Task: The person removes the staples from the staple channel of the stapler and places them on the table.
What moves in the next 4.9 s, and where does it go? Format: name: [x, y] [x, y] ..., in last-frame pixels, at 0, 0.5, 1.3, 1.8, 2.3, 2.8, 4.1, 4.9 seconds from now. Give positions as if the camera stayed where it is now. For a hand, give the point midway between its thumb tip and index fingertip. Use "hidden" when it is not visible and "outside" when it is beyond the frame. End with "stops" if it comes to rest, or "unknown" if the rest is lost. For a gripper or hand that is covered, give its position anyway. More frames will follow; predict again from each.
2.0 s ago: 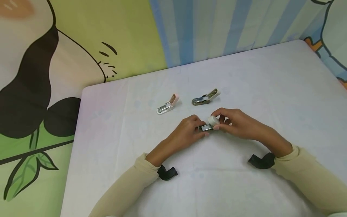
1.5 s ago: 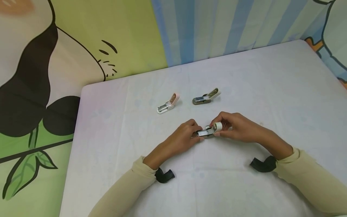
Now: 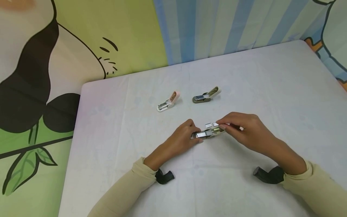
right hand: [219, 128] [207, 140] [207, 137] [205, 138] [206, 137] [206, 136] [205, 138] [208, 134]

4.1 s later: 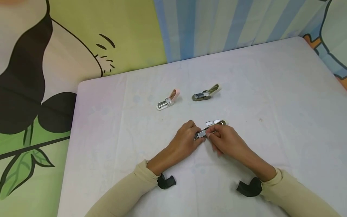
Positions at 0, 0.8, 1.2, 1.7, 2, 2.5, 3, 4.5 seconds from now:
strip of silver staples: [202, 134] hidden hidden hidden [224, 130] [233, 120] [229, 118] hidden
right hand: [206, 136] [209, 132] [220, 130] [226, 127] [227, 128] [237, 120] [231, 117] [222, 128]

